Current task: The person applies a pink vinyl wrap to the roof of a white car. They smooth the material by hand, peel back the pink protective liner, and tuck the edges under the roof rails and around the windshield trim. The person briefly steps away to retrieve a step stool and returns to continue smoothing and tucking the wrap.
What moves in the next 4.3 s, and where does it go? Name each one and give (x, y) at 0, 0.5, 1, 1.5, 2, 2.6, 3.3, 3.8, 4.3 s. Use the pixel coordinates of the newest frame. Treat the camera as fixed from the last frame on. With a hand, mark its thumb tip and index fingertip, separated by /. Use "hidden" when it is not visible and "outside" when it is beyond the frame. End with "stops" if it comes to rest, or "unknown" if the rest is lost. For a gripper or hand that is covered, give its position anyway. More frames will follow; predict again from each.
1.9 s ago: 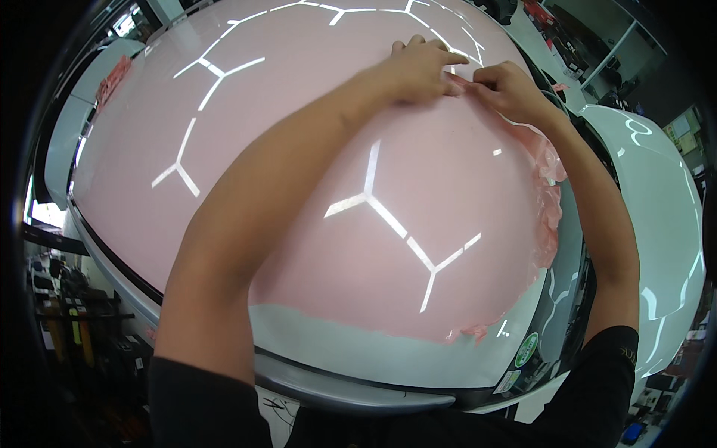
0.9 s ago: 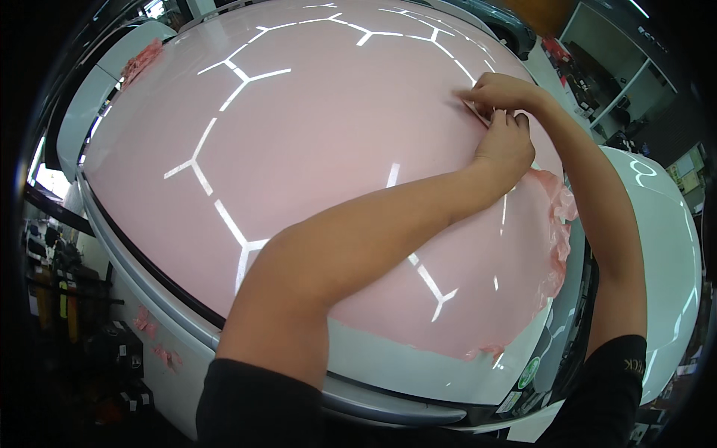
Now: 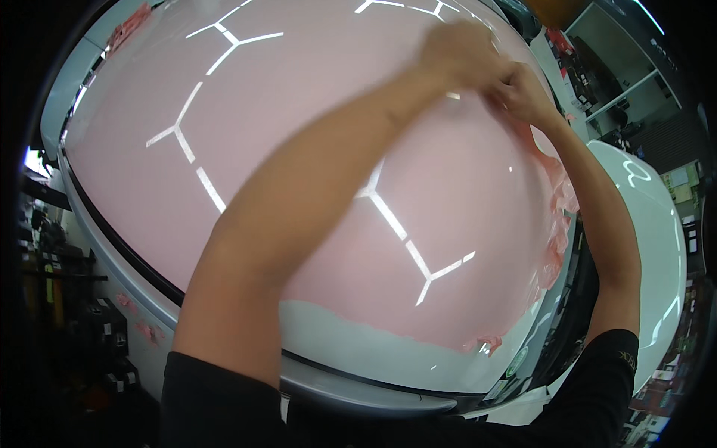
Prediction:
pink vinyl wrap strip: (538, 151) (534, 149) (528, 135) (532, 141) (530, 141) (454, 71) hidden hidden hidden
left hand: (498, 62)/(484, 57) (455, 71)/(468, 70) (480, 83)/(479, 79) (500, 102)/(499, 99) (496, 112)/(496, 112) (313, 93)/(320, 86) (270, 69)/(267, 66) (264, 72)/(259, 72) (327, 271)/(324, 264)
right hand: (480, 80)/(488, 81) (480, 81)/(487, 83) (515, 30)/(521, 50) (447, 60)/(473, 65) (449, 60)/(473, 63) (435, 43)/(457, 38) (460, 61)/(472, 63) (462, 65)/(471, 67) (440, 82)/(443, 67)

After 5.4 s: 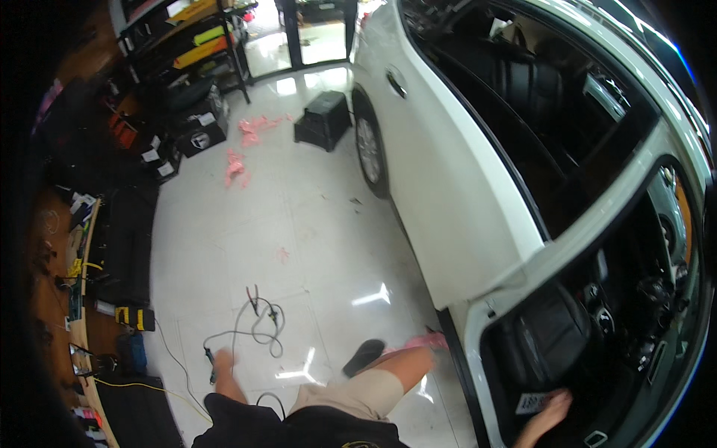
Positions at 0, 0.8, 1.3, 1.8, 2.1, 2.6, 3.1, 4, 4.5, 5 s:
left hand: (251, 341)/(252, 340) (212, 321)/(213, 321) (231, 243)/(229, 244) (192, 189)/(188, 188) (194, 138)/(193, 136) (260, 77)/(263, 77) (312, 34)/(312, 35) (375, 25)/(376, 26) outside (416, 3)/(414, 5)
right hand: (555, 399)/(551, 394) (342, 240)/(344, 243) (278, 115)/(279, 117) (285, 119)/(290, 123) (321, 121)/(321, 128) (315, 66)/(316, 70) (335, 60)/(335, 64) (385, 43)/(385, 46) (400, 38)/(400, 41) (410, 37)/(411, 39)

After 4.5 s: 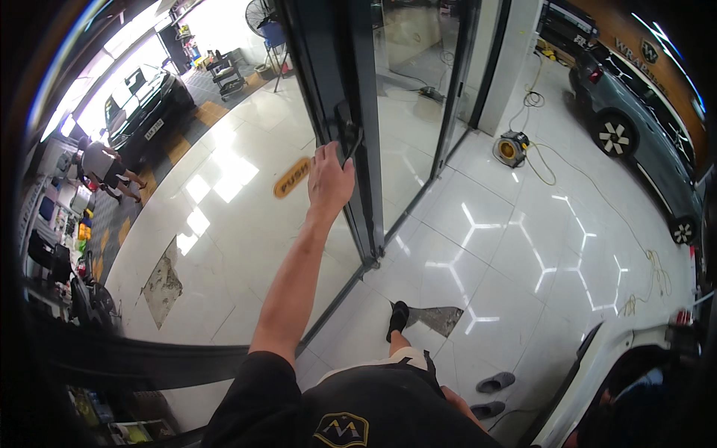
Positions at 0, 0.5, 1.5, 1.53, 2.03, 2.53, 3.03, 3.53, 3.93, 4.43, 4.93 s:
left hand: (350, 165)/(338, 150) (353, 168)/(350, 179) (370, 145)/(372, 150) (371, 145)/(372, 150) (400, 384)/(398, 380) outside outside unknown
right hand: (426, 402)/(424, 397) (433, 358)/(436, 356) (339, 407)/(338, 407) (334, 409)/(332, 409) outside outside outside unknown

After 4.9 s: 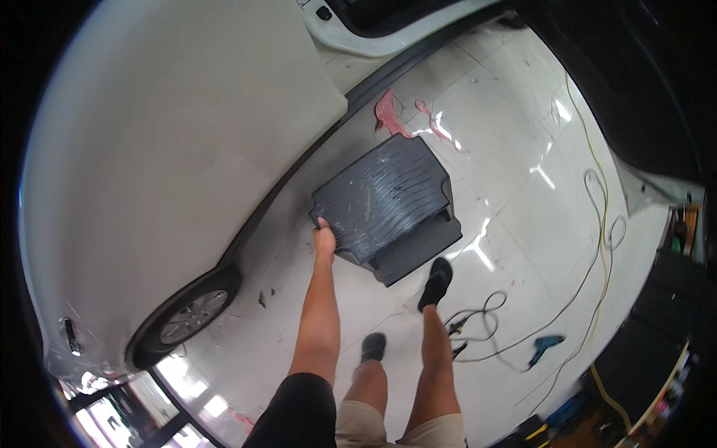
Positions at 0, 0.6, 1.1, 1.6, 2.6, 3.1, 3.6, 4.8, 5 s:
black plastic step stool: (387, 207) (383, 175) (383, 175) (383, 175) hidden hidden hidden hidden hidden
left hand: (323, 217)/(324, 228) (280, 285)/(287, 291) unknown
right hand: outside (546, 213)/(539, 214) unknown

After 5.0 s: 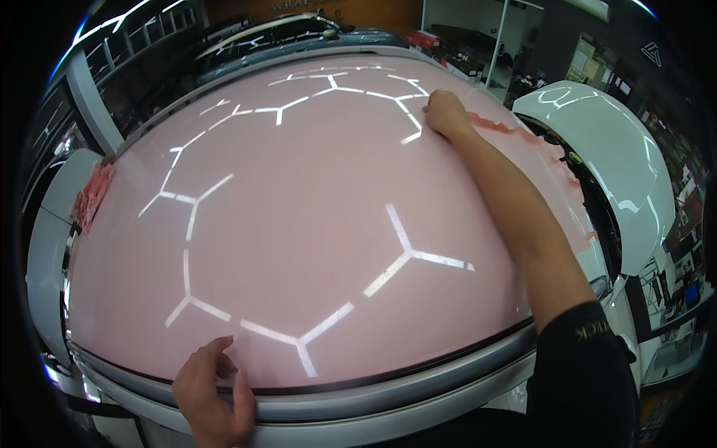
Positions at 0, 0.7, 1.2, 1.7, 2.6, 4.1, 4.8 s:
pink vinyl wrap strip: (499, 128) (499, 127) (512, 129) (492, 125) (488, 123) (486, 123) (481, 123)
left hand: (241, 375)/(227, 339) (244, 376)/(227, 337) (300, 205)/(296, 177) (428, 114)/(425, 108) (404, 98)/(405, 88) (393, 111)/(389, 109) (398, 111)/(393, 107)
right hand: (429, 107)/(439, 106) (439, 108)/(443, 108) (437, 109)/(443, 107) (434, 110)/(437, 108) (422, 111)/(424, 110) (422, 106)/(425, 109) (413, 97)/(418, 90)

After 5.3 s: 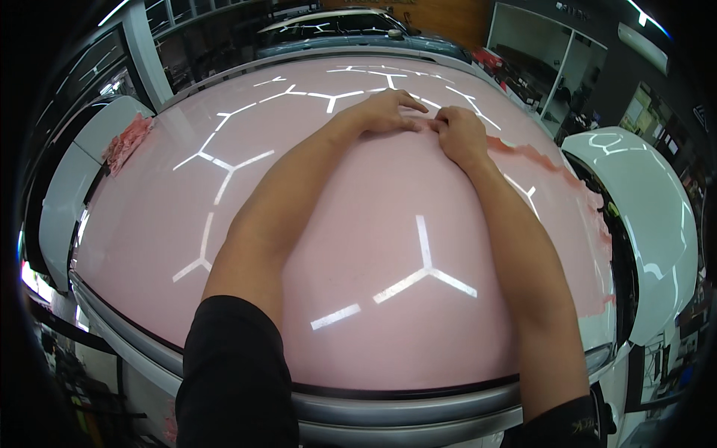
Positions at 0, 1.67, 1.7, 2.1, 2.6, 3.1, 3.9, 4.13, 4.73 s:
left hand: (417, 125)/(420, 108) (406, 111)/(409, 100) (409, 115)/(412, 104) (420, 124)/(414, 117) (417, 114)/(418, 105) (420, 134)/(422, 119) (412, 140)/(419, 134) (412, 146)/(422, 140) (384, 172)/(392, 155)
right hand: (434, 122)/(439, 122) (422, 121)/(432, 121) (422, 121)/(431, 121) (426, 122)/(432, 125) (430, 115)/(435, 121) (432, 115)/(434, 116) (450, 144)/(438, 139) (455, 147)/(442, 140) (459, 150)/(449, 145)

